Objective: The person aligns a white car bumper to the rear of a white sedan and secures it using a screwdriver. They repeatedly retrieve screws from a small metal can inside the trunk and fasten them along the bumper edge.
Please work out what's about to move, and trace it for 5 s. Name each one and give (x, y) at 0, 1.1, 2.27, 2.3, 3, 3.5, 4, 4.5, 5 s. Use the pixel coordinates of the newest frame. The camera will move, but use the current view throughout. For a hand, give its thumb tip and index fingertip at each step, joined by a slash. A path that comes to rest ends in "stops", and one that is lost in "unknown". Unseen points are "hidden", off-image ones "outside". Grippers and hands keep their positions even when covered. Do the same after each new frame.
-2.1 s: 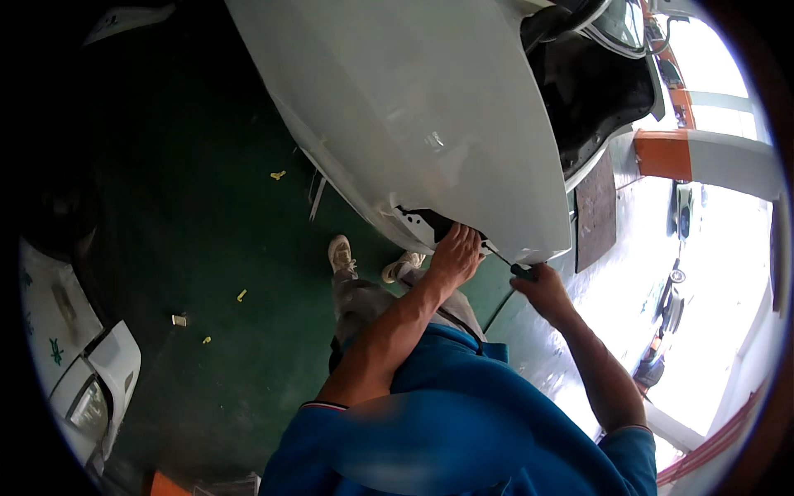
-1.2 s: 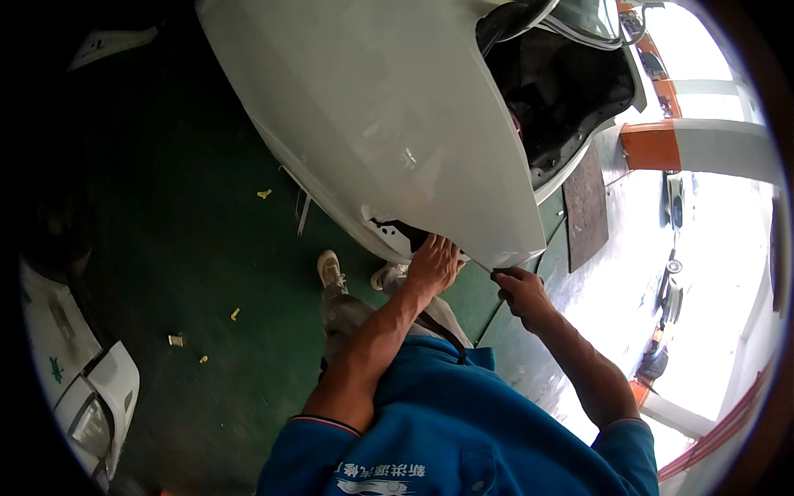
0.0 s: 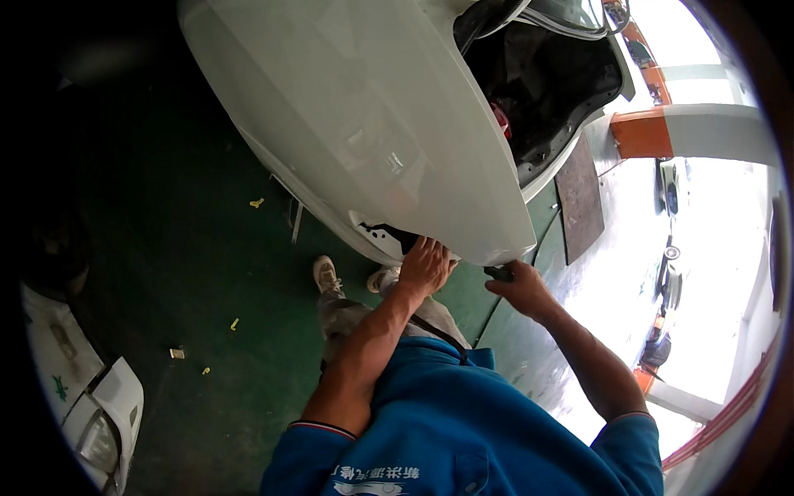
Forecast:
green-handled screwdriver: (489, 270) (477, 364) (515, 337) (520, 335) (545, 302) (567, 314) (589, 271) (574, 244) (574, 248)
left hand: (456, 263)/(445, 234) (430, 227)/(417, 218) (445, 244)/(429, 240) (444, 244)/(428, 241) (433, 234)/(419, 233) (457, 209)/(448, 205) (457, 169)/(450, 164) (442, 179)/(439, 178) (434, 167)/(430, 162)
right hand: (493, 279)/(494, 271) (479, 369)/(477, 365) (516, 338)/(514, 337) (518, 336)/(516, 335) (545, 303)/(541, 302) (568, 308)/(564, 309) (591, 269)/(589, 274) (577, 243)/(576, 246) (578, 246)/(576, 249)

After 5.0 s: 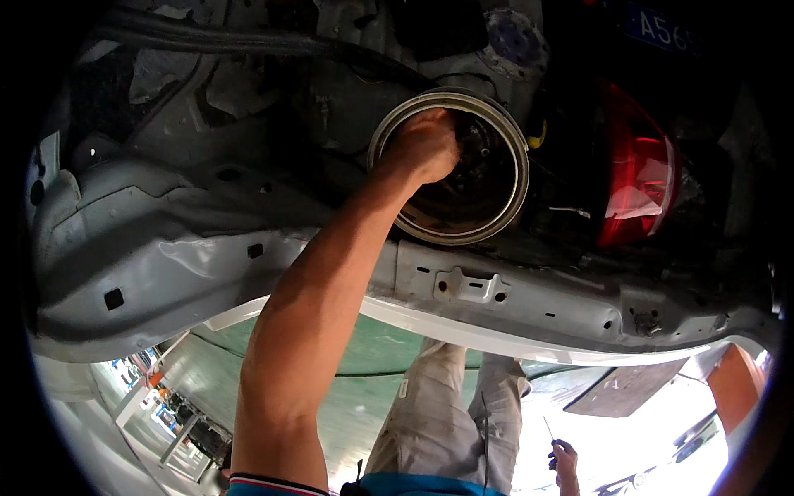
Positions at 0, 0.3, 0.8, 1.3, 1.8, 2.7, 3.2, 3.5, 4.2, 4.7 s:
green-handled screwdriver: (553, 441) (556, 438) (554, 434) (547, 423) (548, 425) (551, 419) (550, 416) (552, 416) (558, 419) (553, 448)
small metal screw: hidden hidden hidden hidden hidden hidden hidden hidden (542, 352) (633, 448)
left hand: (446, 140)/(454, 131) (443, 163)/(452, 160) (467, 161)/(468, 161) (432, 282)/(442, 261) (452, 168)/(445, 161) (454, 163)/(452, 167) (463, 166)/(461, 169) (449, 164)/(440, 171) (512, 367)/(534, 329) (626, 452)/(641, 442)
right hand: (557, 446)/(555, 443) (557, 443)/(556, 440) (556, 438)/(554, 435) (549, 430)/(547, 424) (550, 430)/(549, 424) (552, 424)/(550, 420) (551, 421)/(549, 417) (553, 420)/(552, 415) (558, 426)/(557, 418) (550, 453)/(547, 448)

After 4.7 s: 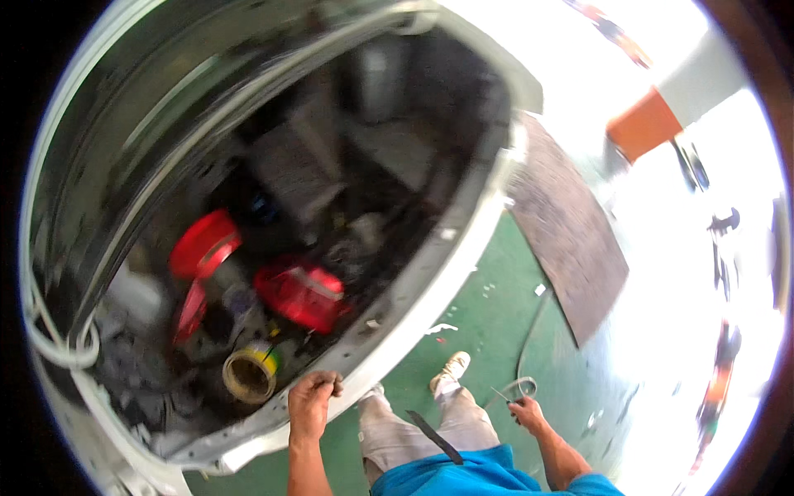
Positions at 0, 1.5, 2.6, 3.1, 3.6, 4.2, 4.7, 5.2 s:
green-handled screwdriver: (512, 402) (647, 223) (580, 113) (555, 100) (533, 85) (528, 83) stops
small metal screw: (335, 383) (619, 206) (545, 136) (521, 132) (503, 119) (500, 118) (500, 119) hidden
left hand: (331, 387)/(334, 378) (618, 208)/(619, 202) (548, 140)/(545, 139) (523, 134)/(519, 134) (505, 121)/(500, 121) stops
right hand: (511, 406)/(513, 406) (654, 232)/(650, 223) (589, 118)/(584, 109) (562, 103)/(556, 95) (540, 90)/(533, 81) stops

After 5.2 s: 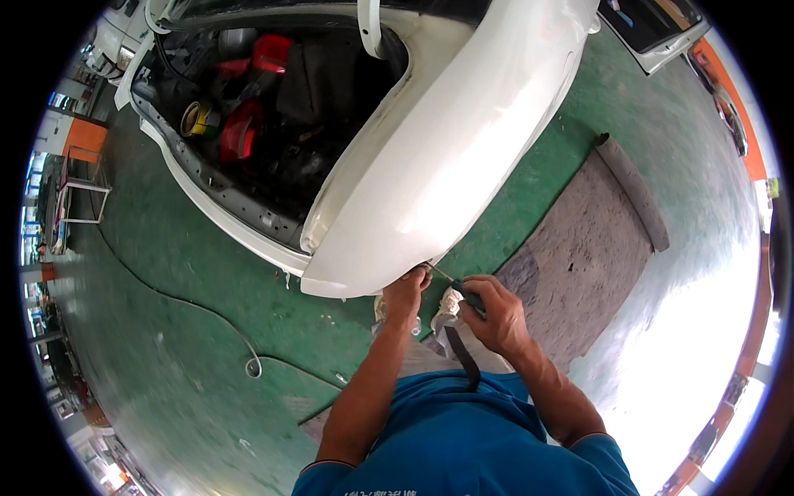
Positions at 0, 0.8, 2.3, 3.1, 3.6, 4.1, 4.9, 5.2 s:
green-handled screwdriver: (458, 285) (448, 276) (452, 268) (448, 271) (443, 271) (450, 268) (444, 265) (440, 270)
left hand: (422, 267)/(420, 263) (427, 266)/(420, 256) (431, 267)/(422, 253) (443, 267)/(413, 236) (441, 258)/(412, 235) stops
right hand: (465, 306)/(469, 289) (454, 291)/(455, 271) (461, 277)/(464, 257) (470, 288)/(454, 265) (443, 282)/(445, 261) (469, 287)/(451, 259) (470, 283)/(448, 262) (450, 286)/(448, 265)

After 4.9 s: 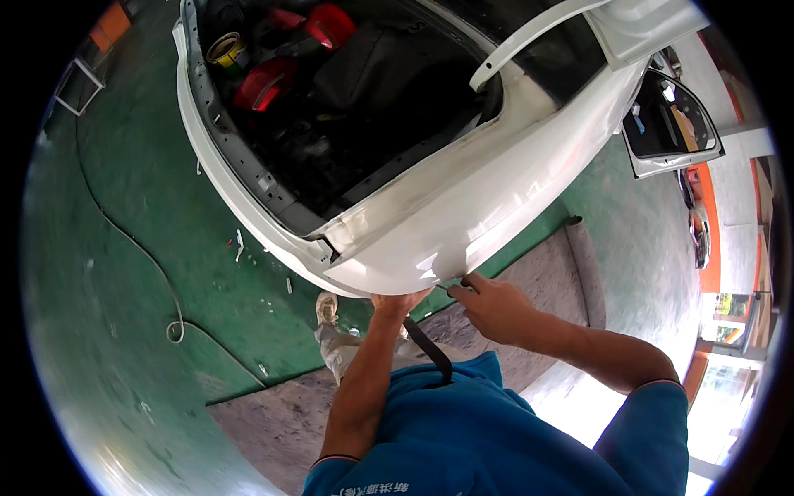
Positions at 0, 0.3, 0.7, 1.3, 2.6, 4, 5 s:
left hand: (437, 278)/(415, 248) (434, 280)/(416, 249) (436, 279)/(419, 251) (433, 275)/(420, 249) (437, 278)/(419, 249) (461, 333)/(467, 316) (459, 327)/(463, 316)
right hand: (470, 311)/(457, 287) (453, 309)/(454, 290) (454, 312)/(459, 291) (458, 309)/(460, 293) (456, 311)/(460, 295) (501, 317)/(489, 287) (488, 295)/(488, 289)

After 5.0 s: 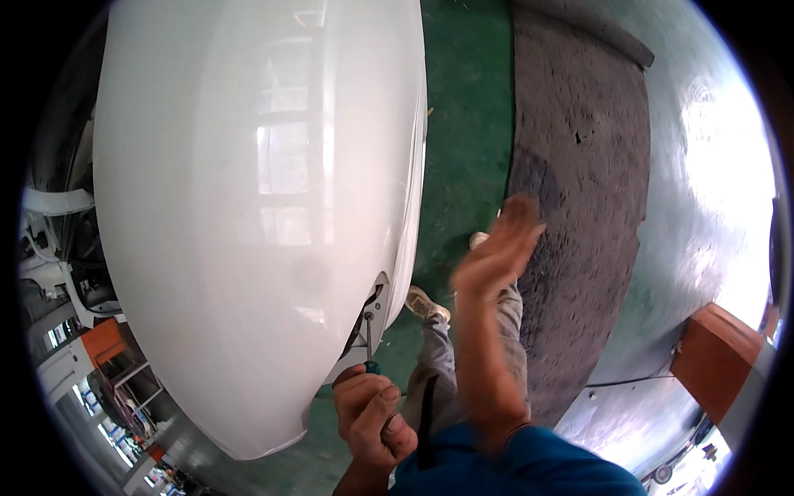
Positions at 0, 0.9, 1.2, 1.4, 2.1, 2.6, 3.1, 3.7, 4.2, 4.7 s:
green-handled screwdriver: (371, 362) (385, 380) (388, 367) (391, 348) (383, 317) (387, 313) (385, 330) (385, 337) (381, 336) (575, 350)
left hand: (404, 410)/(404, 385) (418, 371)/(361, 340) (397, 330)/(347, 310) (402, 315)/(349, 296) (402, 299)/(353, 289) (401, 299)/(356, 287) (398, 297)/(357, 286) (390, 302)/(356, 294) (404, 308)/(362, 295) (313, 335)/(299, 331)
right hand: (490, 213)/(489, 194) (427, 415)/(395, 397) (424, 387)/(396, 374) (428, 368)/(404, 349) (396, 340)/(398, 318) (396, 335)/(408, 314) (395, 349)/(394, 318) (394, 358)/(388, 325) (384, 351)/(387, 325) (575, 353)/(578, 345)

